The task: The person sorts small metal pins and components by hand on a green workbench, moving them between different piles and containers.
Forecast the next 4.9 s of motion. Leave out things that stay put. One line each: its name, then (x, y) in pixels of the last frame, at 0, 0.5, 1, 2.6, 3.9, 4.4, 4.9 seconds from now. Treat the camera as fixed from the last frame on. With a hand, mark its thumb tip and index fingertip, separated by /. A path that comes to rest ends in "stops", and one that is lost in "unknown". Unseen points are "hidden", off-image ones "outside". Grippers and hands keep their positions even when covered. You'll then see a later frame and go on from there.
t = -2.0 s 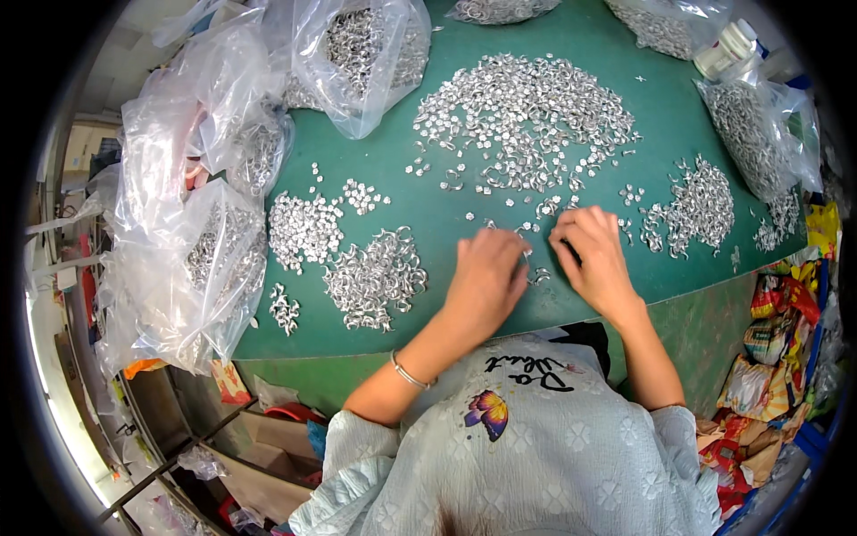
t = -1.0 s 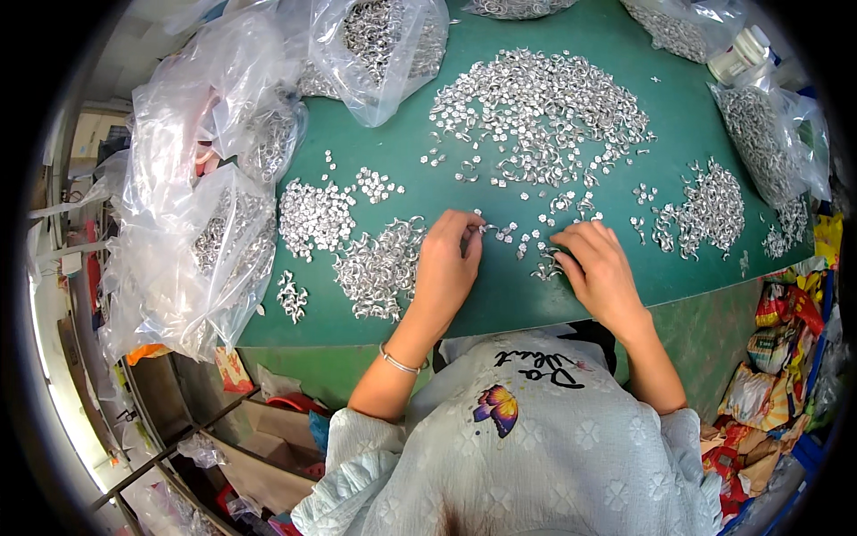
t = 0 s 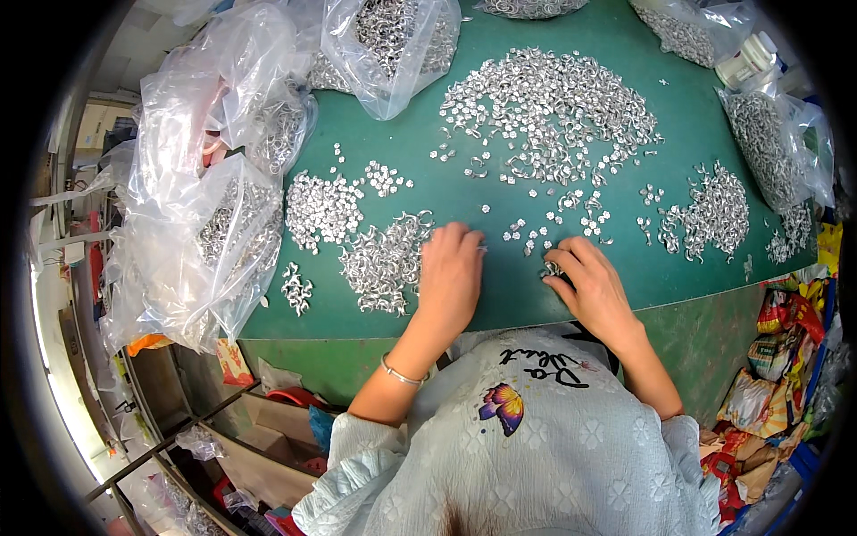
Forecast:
small bunch of curved silver pins: (552, 269) (588, 272) hidden hidden hidden hidden hidden
small bunch of curved silver pins: hidden hidden hidden hidden (586, 226) (569, 255) (569, 258)
left hand: (474, 254)/(477, 233) (497, 275)/(502, 248) (577, 262)/(590, 227) (547, 278)/(558, 257) (540, 291)/(546, 273) (540, 293)/(539, 264) (535, 296)/(537, 267)
right hand: (550, 282)/(552, 257) (583, 277)/(591, 261) (624, 242)/(633, 232) (585, 243)/(585, 234) (575, 236)/(580, 215) (574, 269)/(569, 248) (576, 267)/(570, 250)

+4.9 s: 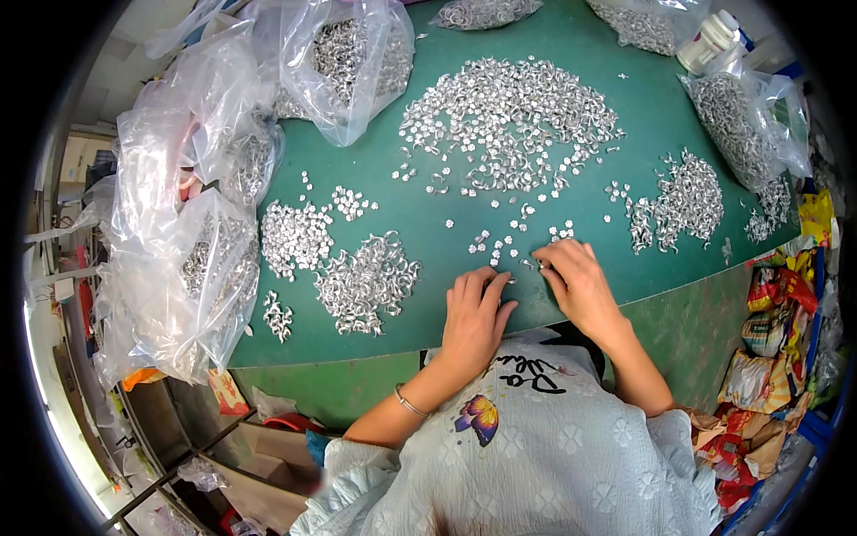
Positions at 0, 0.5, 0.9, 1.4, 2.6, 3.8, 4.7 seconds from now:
small bunch of curved silver pins: (538, 264) (522, 282) hidden hidden hidden hidden hidden
left hand: (509, 305)/(507, 276) (516, 308)/(508, 273) (470, 293)/(467, 285) (443, 282)/(438, 273) (528, 255)/(543, 222) (515, 237)/(522, 222) (481, 229)/(487, 221)
right hand: (547, 271)/(539, 256) (526, 296)/(520, 282) (590, 263)/(592, 257) (526, 216)/(527, 204) (573, 217)/(566, 199) (604, 230)/(607, 221) (542, 209)/(541, 202)

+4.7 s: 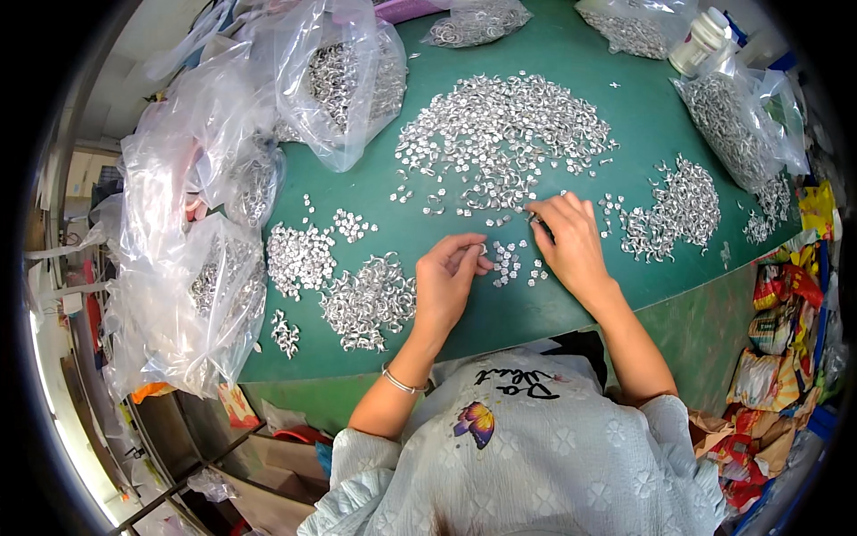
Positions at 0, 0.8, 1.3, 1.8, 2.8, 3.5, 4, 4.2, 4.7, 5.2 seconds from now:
small silver metal component: hidden (531, 210) (506, 259) (498, 278) (461, 270) hidden hidden hidden hidden hidden
small bunch of curved silver pins: hidden hidden hidden hidden hidden (505, 256) (615, 232) (629, 238) (647, 230) hidden
left hand: (477, 247)/(484, 238) (486, 269)/(486, 246) (488, 271)/(493, 244) (499, 295)/(500, 263) (424, 303)/(420, 292) (426, 298)/(420, 275) (527, 301)/(522, 254) (535, 293)/(529, 245) (549, 260)/(544, 219) (521, 273)/(499, 230)
right hand: (537, 224)/(535, 217) (535, 215)/(538, 213) (515, 257)/(506, 261) (506, 279)/(497, 278) (454, 279)/(450, 270) (504, 254)/(504, 235) (595, 242)/(603, 221) (611, 238)/(619, 225) (639, 219)/(645, 211) (568, 246)/(585, 208)

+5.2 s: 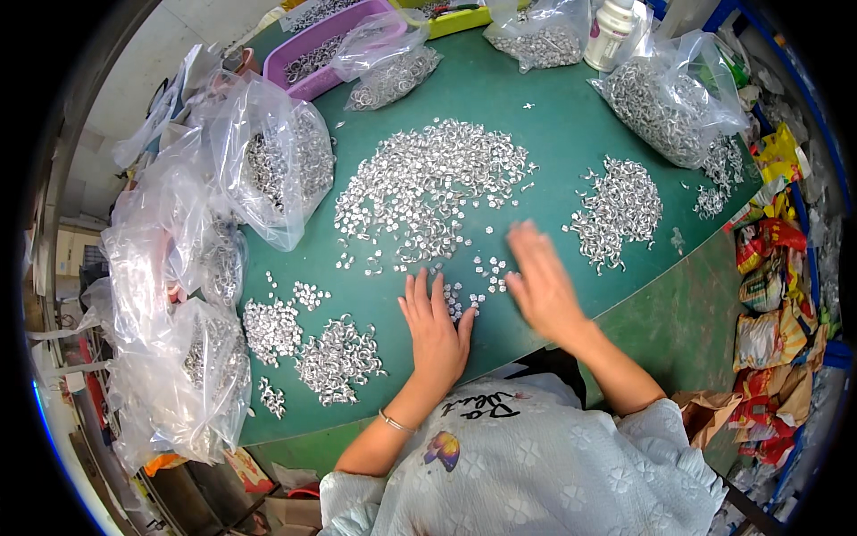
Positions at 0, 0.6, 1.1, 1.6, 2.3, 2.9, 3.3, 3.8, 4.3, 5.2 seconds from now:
handful of mixed silver components: hidden hidden hidden hidden hidden (466, 175) (470, 263) (469, 271) (449, 285) (452, 279)
left hand: (470, 309)/(440, 274) (479, 308)/(452, 272) (485, 313)/(460, 274) (447, 272)/(449, 250) (439, 279)/(423, 244) (438, 235)/(432, 198) (456, 291)/(457, 267) (441, 271)/(433, 243) (426, 288)/(422, 267) (439, 322)/(432, 301)
right hand: (508, 276)/(518, 235) (532, 251)/(553, 218) (499, 294)/(506, 250) (476, 263)/(472, 228) (473, 222)/(479, 178) (442, 196)/(436, 164) (471, 273)/(449, 251) (457, 218)/(453, 203) (463, 290)/(462, 287) (445, 236)/(446, 230)

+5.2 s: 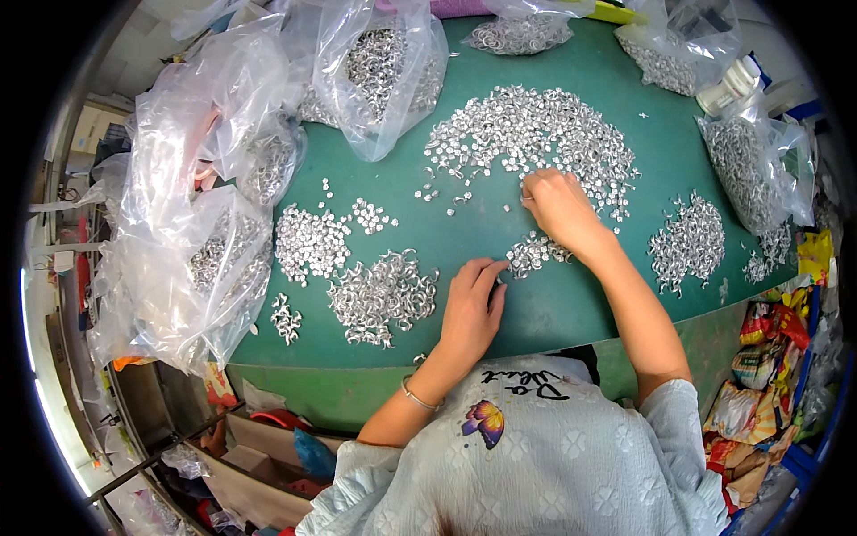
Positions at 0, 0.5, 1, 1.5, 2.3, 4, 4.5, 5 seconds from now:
handful of mixed silver components: (536, 252) (536, 252) (556, 240) (524, 248) (537, 246) (503, 240) (508, 235) (508, 235)
left hand: (500, 288)/(503, 264) (544, 306)/(551, 280) (530, 269)/(540, 232) (496, 264)/(500, 232) (501, 247)/(508, 225) (481, 297)/(488, 275) (493, 293)/(494, 269) (527, 273)/(526, 247)
right hand: (530, 204)/(532, 199) (581, 284)/(584, 278) (600, 260)/(609, 252) (531, 282)/(528, 246) (578, 232)/(581, 222) (526, 237)/(523, 232) (517, 235)/(518, 227) (531, 260)/(525, 265)

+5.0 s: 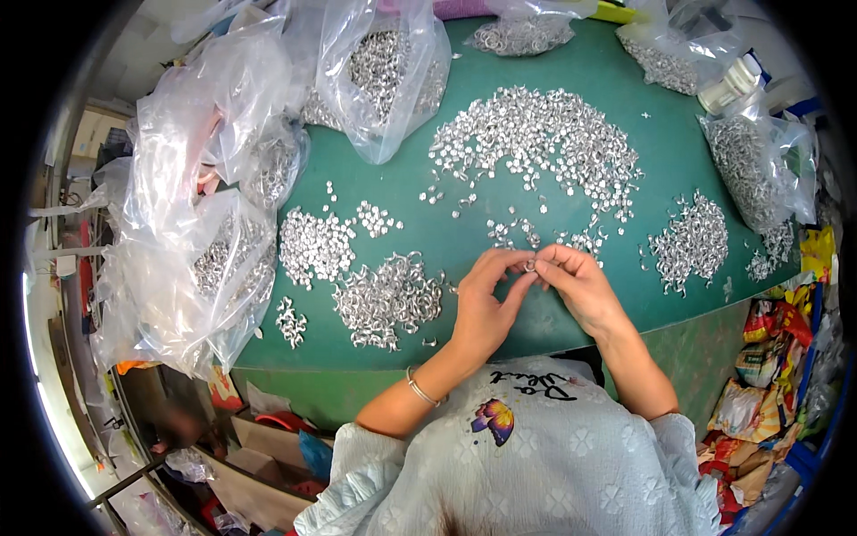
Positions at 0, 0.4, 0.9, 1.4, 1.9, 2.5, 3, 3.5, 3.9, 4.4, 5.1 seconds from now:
handful of mixed silver components: (516, 233) (516, 233) (516, 233) (516, 233) (516, 233) (507, 247) (504, 261) (508, 275) (508, 281) (502, 294) (509, 281)
small silver metal pin: (530, 265) (509, 147) (479, 39) hidden hidden hidden hidden hidden hidden hidden hidden
left hand: (531, 277)/(530, 252) (502, 154)/(506, 142) (471, 36)/(475, 38) (492, 67)/(488, 45) (499, 282)/(496, 251) (494, 257)/(495, 239) (482, 266)/(479, 249) (493, 300)/(495, 284) (497, 307)/(498, 284) (484, 326)/(479, 297) (462, 308)/(464, 292)
right hand: (535, 264)/(529, 270) (545, 267)/(547, 249) (536, 271)/(539, 257) (545, 269)/(547, 257) (536, 237)/(536, 220) (519, 236)/(519, 228) (529, 279)/(531, 269) (531, 276)/(531, 262) (539, 261)/(540, 257) (514, 311)/(515, 293) (517, 288)/(516, 268)

